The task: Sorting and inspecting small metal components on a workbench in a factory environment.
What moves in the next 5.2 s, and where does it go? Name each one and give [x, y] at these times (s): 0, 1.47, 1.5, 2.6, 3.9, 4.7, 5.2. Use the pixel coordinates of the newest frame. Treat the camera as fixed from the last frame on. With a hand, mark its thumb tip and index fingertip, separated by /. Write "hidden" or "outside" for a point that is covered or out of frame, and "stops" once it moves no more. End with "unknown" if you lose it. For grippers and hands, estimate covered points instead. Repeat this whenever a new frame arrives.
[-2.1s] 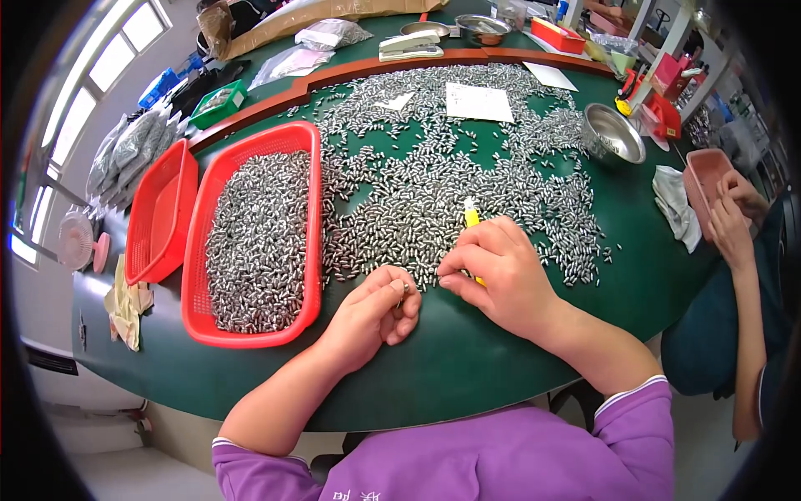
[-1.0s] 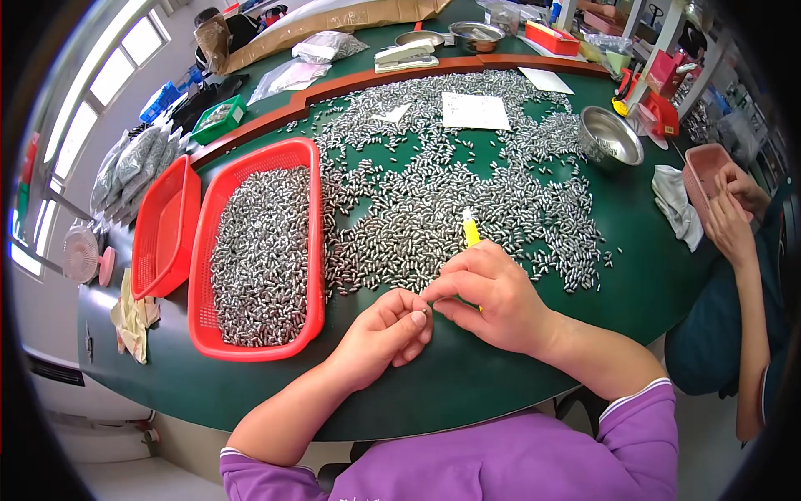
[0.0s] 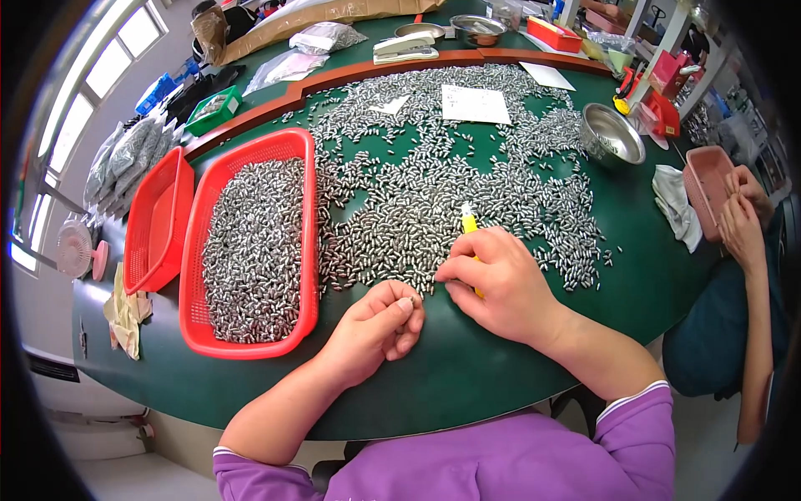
left hand: [407, 298]/[416, 302] [415, 306]/[419, 304] [415, 306]/[419, 305] [423, 305]/[427, 311] [410, 304]/[418, 297] [425, 311]/[424, 314] [421, 306]/[427, 314]
right hand: [456, 283]/[449, 278] [450, 306]/[449, 297] [450, 305]/[448, 297] [442, 302]/[438, 293] [442, 298]/[443, 287] [438, 313]/[433, 303] [439, 306]/[431, 295]

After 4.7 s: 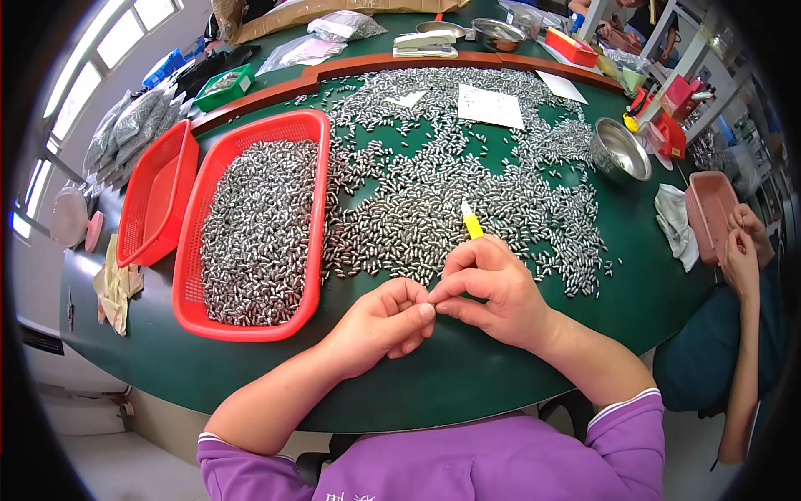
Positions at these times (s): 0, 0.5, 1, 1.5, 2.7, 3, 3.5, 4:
small oval metal bead: hidden hidden hidden hidden [435, 309] [432, 306] [423, 295] hidden
left hand: [429, 305]/[427, 308] [425, 299]/[430, 308] [419, 297]/[430, 302] [410, 297]/[421, 289] [428, 305]/[426, 304] [427, 304]/[429, 307] [414, 289]/[428, 303] [405, 285]/[420, 287]
right hand: [441, 308]/[438, 297] [443, 301]/[437, 289] [445, 301]/[444, 290] [453, 284]/[453, 274] [441, 311]/[445, 298] [442, 307]/[440, 295] [442, 301]/[439, 291] [447, 286]/[445, 275]

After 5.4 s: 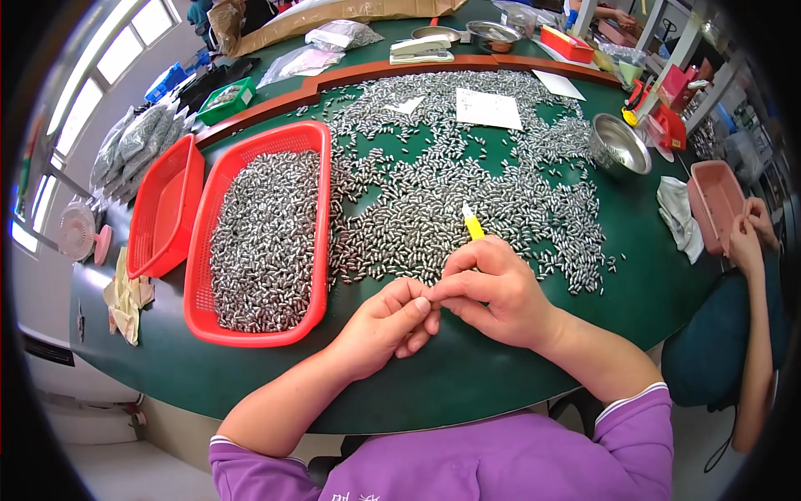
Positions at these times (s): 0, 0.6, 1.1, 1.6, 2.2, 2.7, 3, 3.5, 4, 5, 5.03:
left hand: [424, 297]/[434, 301] [416, 303]/[422, 289] [426, 301]/[430, 300] [433, 305]/[433, 308] [420, 293]/[430, 296] [423, 301]/[427, 294] [423, 301]/[428, 295] [424, 302]/[429, 297] [434, 310]/[433, 311] [430, 296]/[440, 305] [431, 294]/[440, 304]
right hand: [445, 300]/[442, 292] [454, 292]/[449, 283] [450, 299]/[449, 290] [444, 306]/[440, 295] [460, 280]/[458, 272] [463, 288]/[466, 280] [466, 288]/[468, 277] [457, 295]/[462, 287] [445, 311]/[448, 298] [455, 296]/[450, 284] [457, 293]/[452, 281]

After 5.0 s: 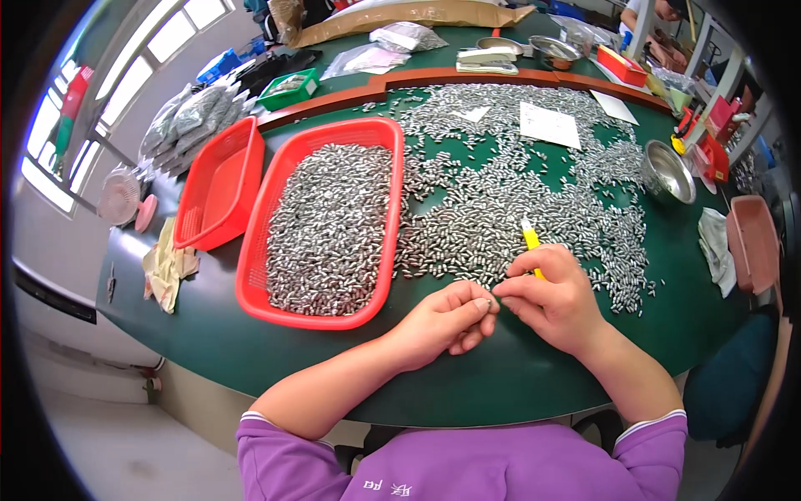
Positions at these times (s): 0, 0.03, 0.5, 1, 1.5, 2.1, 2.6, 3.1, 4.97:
small oval metal bead: hidden hidden hidden hidden hidden [493, 303] [486, 301] [484, 297] [448, 346]
left hand: [485, 299]/[492, 309] [486, 298]/[493, 308] [483, 297]/[493, 295] [491, 293]/[496, 300] [486, 307]/[491, 304] [478, 293]/[485, 303] [480, 299]/[483, 304] [475, 294]/[484, 303] [442, 350]/[441, 340]
right hand: [508, 302]/[505, 290] [509, 300]/[507, 287] [513, 293]/[509, 279] [514, 298]/[514, 291] [498, 310]/[498, 299] [501, 306]/[502, 295] [501, 304]/[499, 293] [507, 298]/[504, 285] [494, 377]/[480, 347]

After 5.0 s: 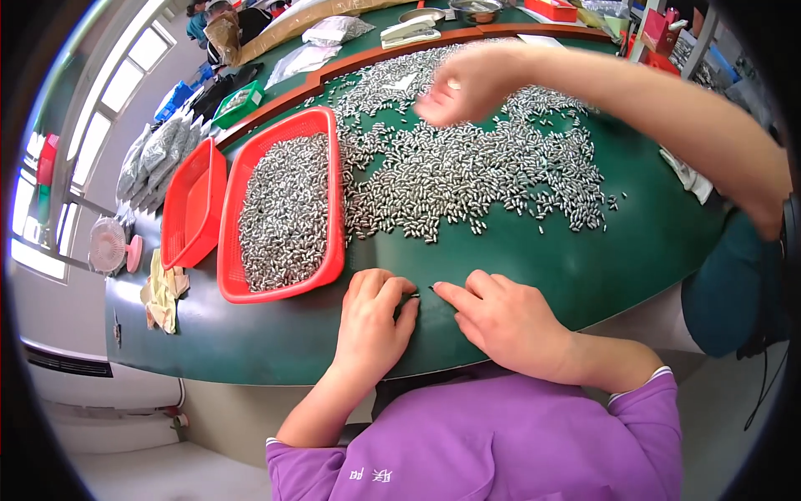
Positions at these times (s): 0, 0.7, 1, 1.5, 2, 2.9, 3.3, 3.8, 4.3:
yellow utility knife: hidden hidden hidden [452, 302] [476, 161] [493, 176] stops
small oval metal bead: hidden hidden hidden hidden hidden [471, 240] [443, 256] [432, 248] hidden
left hand: [411, 301]/[406, 291] [408, 299]/[402, 299] [409, 300]/[402, 300] [407, 298]/[402, 294] [428, 252]/[420, 247] [418, 243]/[429, 236] [433, 258]/[443, 255] [428, 250]/[437, 255] [423, 247]/[432, 244]
right hand: [466, 317]/[443, 289] [455, 323]/[433, 295] [457, 322]/[434, 293] [454, 311]/[435, 289] [473, 194]/[472, 184] [478, 240]/[478, 232] [450, 257]/[447, 246] [451, 253]/[438, 239] [485, 205]/[487, 198]

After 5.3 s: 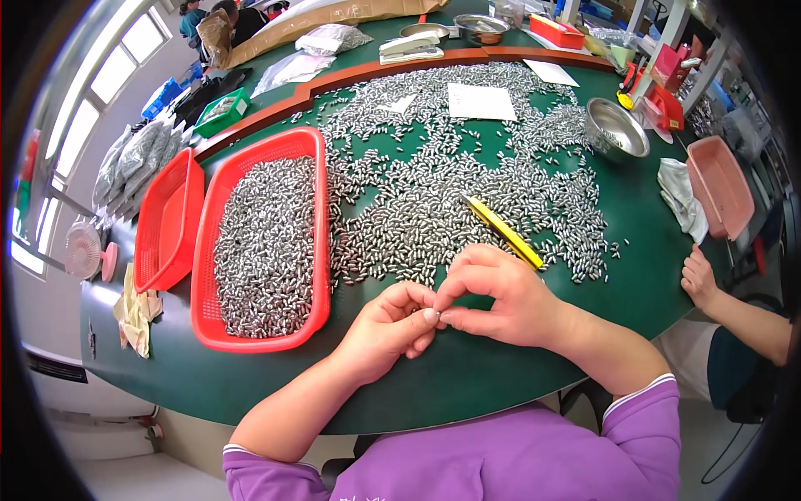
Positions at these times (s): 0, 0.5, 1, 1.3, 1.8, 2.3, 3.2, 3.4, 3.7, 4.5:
yellow utility knife: [504, 232] [504, 232] [504, 232] [504, 232] [498, 229] [489, 254] [465, 329] [467, 329] [466, 327] [505, 225]
small oval metal bead: hidden [437, 310] [432, 304] [429, 301] [421, 297] [425, 318] [421, 322] [422, 322] [421, 321] [409, 297]
left hand: [430, 310]/[436, 302] [431, 309]/[429, 306] [430, 308]/[432, 308] [422, 301]/[429, 302] [414, 298]/[414, 294] [423, 326]/[410, 316] [416, 330]/[404, 327] [415, 331]/[404, 328] [415, 331]/[404, 327] [403, 299]/[401, 296]
right hand: [447, 321]/[444, 307] [450, 310]/[446, 301] [446, 312]/[441, 304] [450, 299]/[440, 288] [490, 242]/[486, 219] [492, 267]/[480, 231] [456, 343]/[439, 318] [458, 339]/[449, 319] [457, 339]/[443, 319] [497, 229]/[489, 199]

